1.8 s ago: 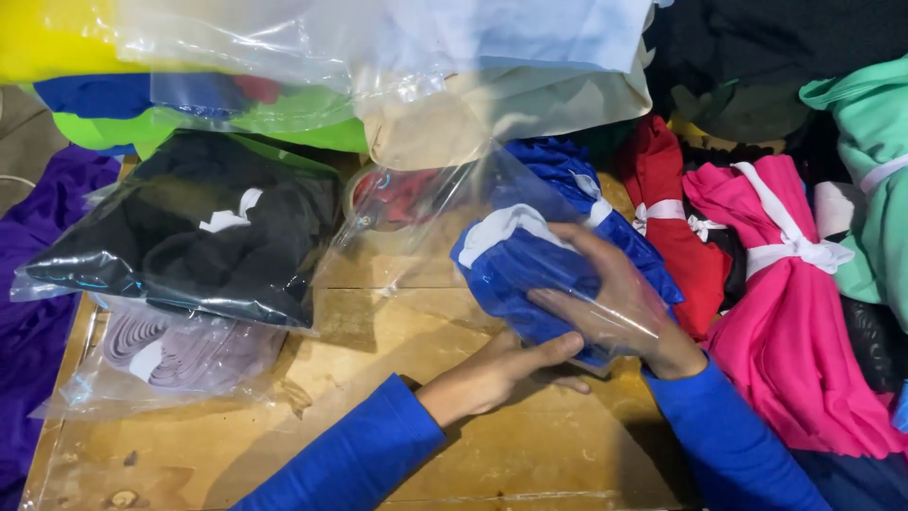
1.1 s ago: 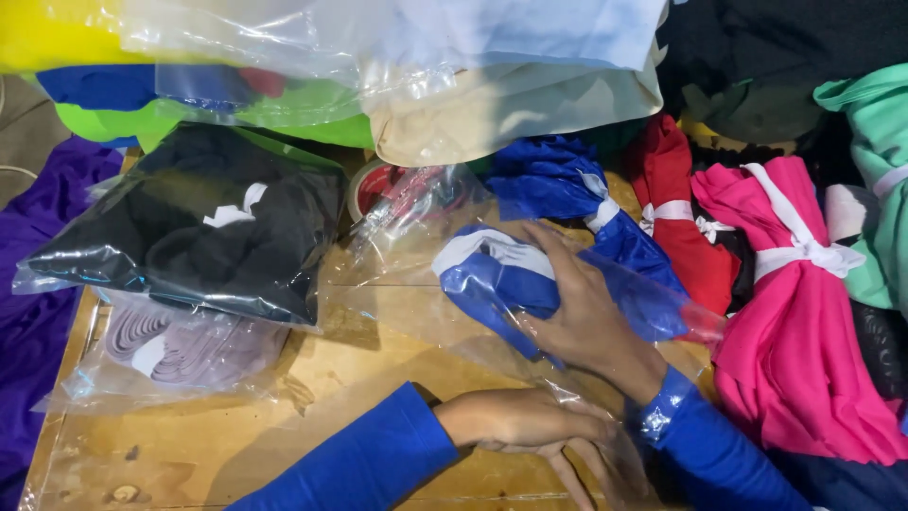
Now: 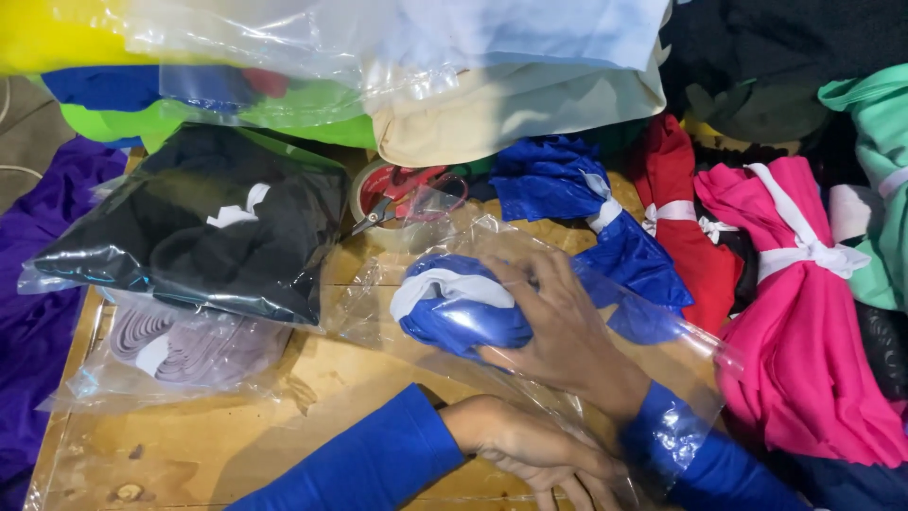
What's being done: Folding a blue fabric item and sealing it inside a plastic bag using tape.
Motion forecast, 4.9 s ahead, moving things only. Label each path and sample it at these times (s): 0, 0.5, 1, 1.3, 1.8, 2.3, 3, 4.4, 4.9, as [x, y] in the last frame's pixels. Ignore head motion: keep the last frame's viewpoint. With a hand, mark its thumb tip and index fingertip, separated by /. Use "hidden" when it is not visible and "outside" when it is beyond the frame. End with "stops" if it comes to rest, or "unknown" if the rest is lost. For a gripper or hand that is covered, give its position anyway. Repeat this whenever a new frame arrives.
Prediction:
blue fabric bundle with white tie: [463, 305] [471, 312] [481, 308] [479, 298] [481, 306] [484, 290] [517, 272] [516, 279] [516, 280]
clear plastic bag: [518, 326] [528, 337] [528, 328] [526, 322] [529, 328] [533, 319] [573, 330] stops
left hand: [626, 471]/outside [627, 471]/[649, 510] [628, 469]/[647, 507] [624, 469]/[640, 509] [626, 469]/[641, 510] [612, 468]/outside [617, 500]/outside [614, 497]/outside [610, 497]/outside
right hand: [478, 352]/[480, 261] [539, 312]/[519, 323] [477, 358]/[506, 235] [475, 354]/[493, 237] [484, 319]/[497, 318] [473, 328]/[450, 266] [485, 292]/[499, 220] [511, 273]/[510, 286] [496, 305]/[508, 251]

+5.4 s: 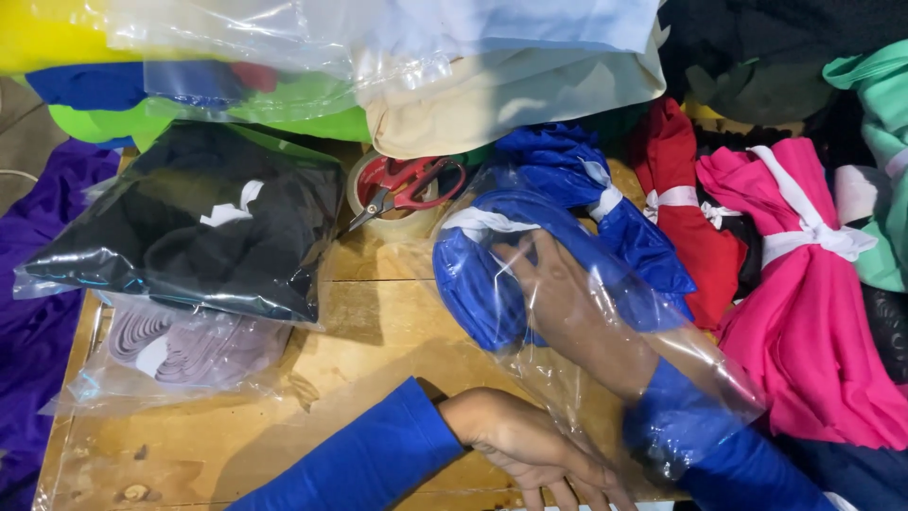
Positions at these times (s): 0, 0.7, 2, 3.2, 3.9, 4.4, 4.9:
blue fabric bundle with white tie: [514, 264] [518, 261] [520, 261] [499, 257] [509, 259] [493, 277] [487, 322]
clear plastic bag: [575, 319] [574, 319] [572, 325] [556, 314] [560, 314] [557, 320] [559, 341]
left hand: [611, 481]/outside [613, 481]/outside [499, 292]/[537, 267] [587, 370]/[592, 280] [506, 286]/[537, 239] [519, 317]/[506, 255] [492, 315]/[467, 275]
right hand: [537, 280]/[496, 247] [489, 311]/[495, 248] [493, 326]/[499, 299] [503, 307]/[500, 281] [506, 326]/[482, 288] [575, 319]/[529, 316] [642, 319]/[624, 327]

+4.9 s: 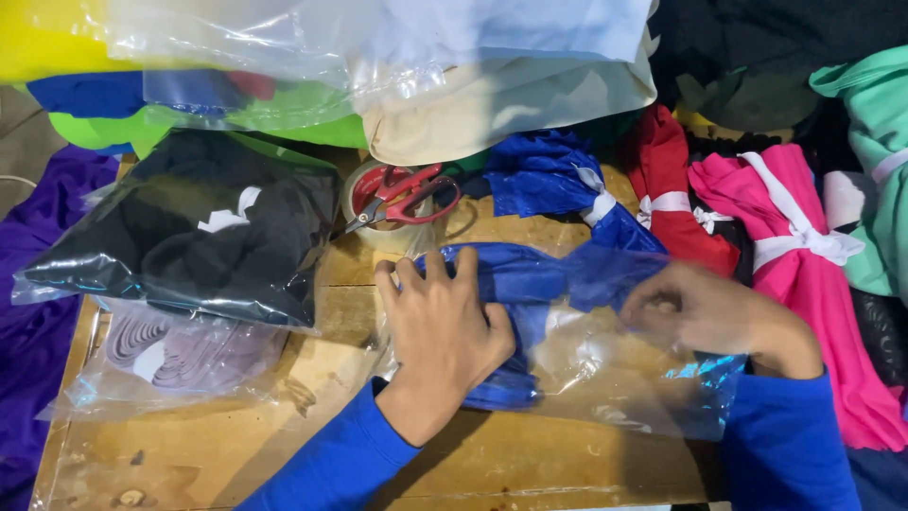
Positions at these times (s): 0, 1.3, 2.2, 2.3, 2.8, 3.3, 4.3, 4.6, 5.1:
blue fabric bundle with white tie: [482, 319] [455, 362] [421, 330] stops
blue fabric bundle with white tie: [593, 209] [584, 217] [580, 304] [569, 303] [521, 317] [516, 312] [526, 296] [511, 324] [494, 337]
clear plastic bag: [553, 338] [508, 341] [501, 325] stops
left hand: [487, 312]/[463, 273] [454, 289]/[436, 267] [381, 268]/[401, 208] [393, 281]/[439, 209] [555, 322]/[535, 277] [517, 259]/[496, 251] [545, 337]/[546, 228] [508, 321]/[527, 297] [506, 320]/[524, 310]
right hand: [635, 317]/[618, 325] [589, 266]/[609, 198] [619, 316]/[619, 287] [599, 312]/[599, 284] [558, 288]/[566, 221] [568, 304]/[550, 226] [554, 287]/[560, 246] [561, 317]/[560, 289] [552, 332]/[584, 237]

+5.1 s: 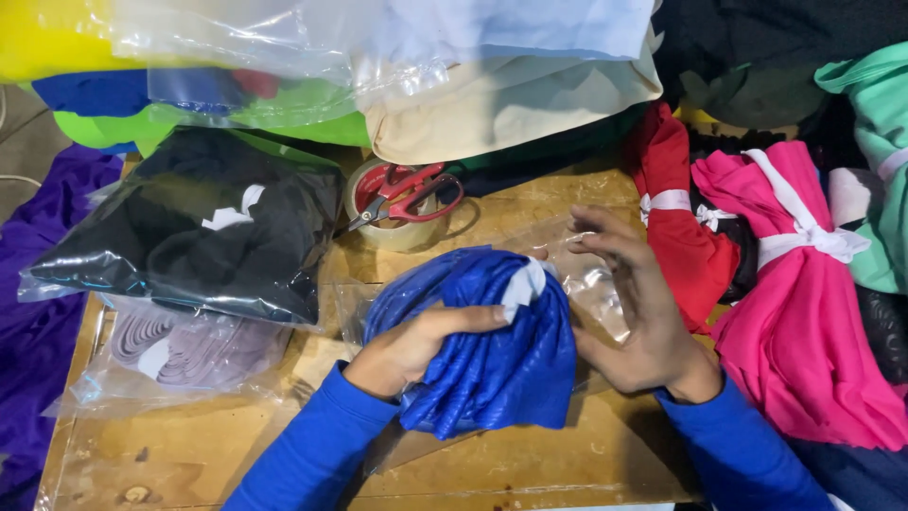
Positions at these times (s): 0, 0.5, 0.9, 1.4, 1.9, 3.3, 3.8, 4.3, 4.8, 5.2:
blue fabric bundle with white tie: [494, 338] [495, 375] [501, 381] [648, 210] [674, 213] [700, 244] [676, 241] [650, 290] [622, 269] [594, 277]
left hand: [507, 320]/[525, 310] [537, 345]/[551, 314] [520, 308]/[529, 273] [536, 271]/[547, 247] [569, 298]/[601, 287] [566, 285]/[599, 285] [568, 269]/[597, 280] [580, 283]/[604, 291] [599, 322]/[623, 275] [591, 301]/[614, 260]
right hand: [553, 332]/[584, 237] [515, 372]/[498, 306] [513, 379]/[501, 317] [634, 245]/[660, 196] [663, 244]/[667, 223] [713, 262]/[679, 213] [657, 265]/[668, 234] [658, 318]/[625, 278] [610, 292]/[599, 215] [595, 317]/[578, 212]

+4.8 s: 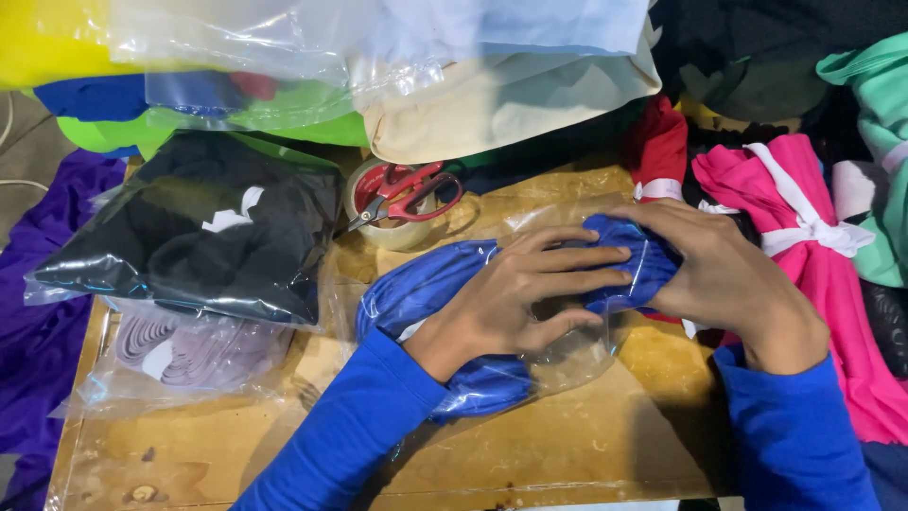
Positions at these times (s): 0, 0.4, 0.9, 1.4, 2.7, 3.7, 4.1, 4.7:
blue fabric bundle with white tie: [624, 265] [597, 274] [582, 282] [561, 289] [547, 290] [541, 290] [529, 296] [528, 299]
left hand: [602, 319]/[625, 272] [593, 298]/[616, 257] [516, 228]/[516, 203] [493, 224]/[503, 205] [641, 328]/[642, 345] [649, 336]/[665, 344] [650, 350]/[671, 350] [653, 344]/[684, 349]
right hand: [613, 289]/[601, 212] [598, 314]/[580, 209] [599, 305]/[573, 219] [598, 282]/[573, 246] [604, 309]/[582, 259] [598, 308]/[577, 256] [583, 308]/[559, 276] [578, 283]/[561, 261]

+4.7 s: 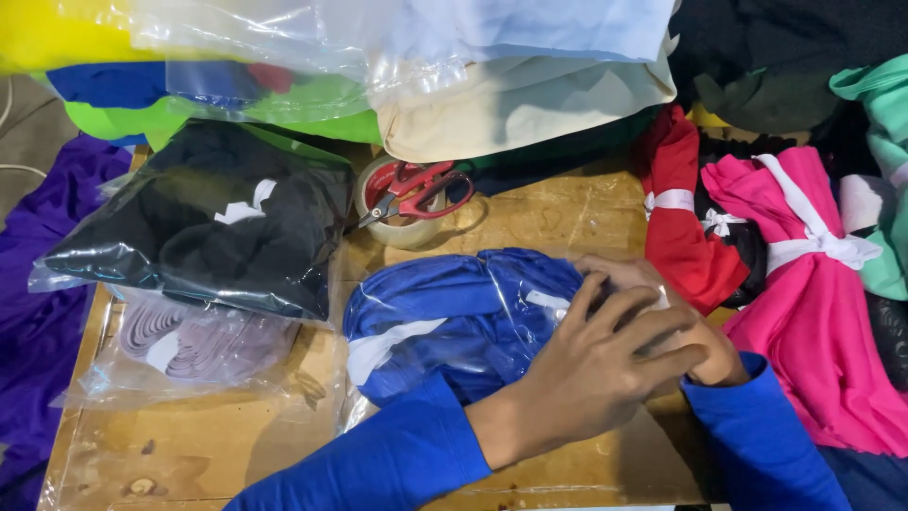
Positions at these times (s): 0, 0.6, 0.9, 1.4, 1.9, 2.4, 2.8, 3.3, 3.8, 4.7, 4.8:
blue fabric bundle with white tie: [431, 331] [441, 351] [440, 352] [443, 352] [442, 352] [442, 351] [438, 348] [443, 328] [452, 335] [507, 393] [506, 393]
blue fabric bundle with white tie: [536, 301] [552, 330] [553, 329] [550, 332] [549, 333] [551, 328] [547, 319] [540, 239] [533, 238] [555, 282] [552, 283]
clear plastic bag: [494, 326] [502, 337] [503, 337] [505, 336] [503, 337] [504, 334] [503, 326] [495, 279] [493, 287] [529, 323] [527, 324]
left hand: [667, 349]/[698, 355] [516, 253]/[519, 240] [514, 246]/[510, 255] [522, 249]/[517, 256] [523, 249]/[516, 256] [515, 243]/[520, 242] [503, 235]/[506, 237] [467, 190]/[478, 191] [464, 198]/[474, 207] [516, 218]/[547, 204] [512, 219]/[540, 199]
right hand: [587, 286]/[570, 264] [563, 302]/[560, 254] [560, 308]/[562, 262] [564, 316]/[562, 265] [557, 320]/[560, 279] [560, 309]/[558, 260] [572, 310]/[562, 270] [701, 199]/[654, 179] [610, 237]/[631, 204] [660, 226]/[685, 185] [658, 227]/[673, 183]

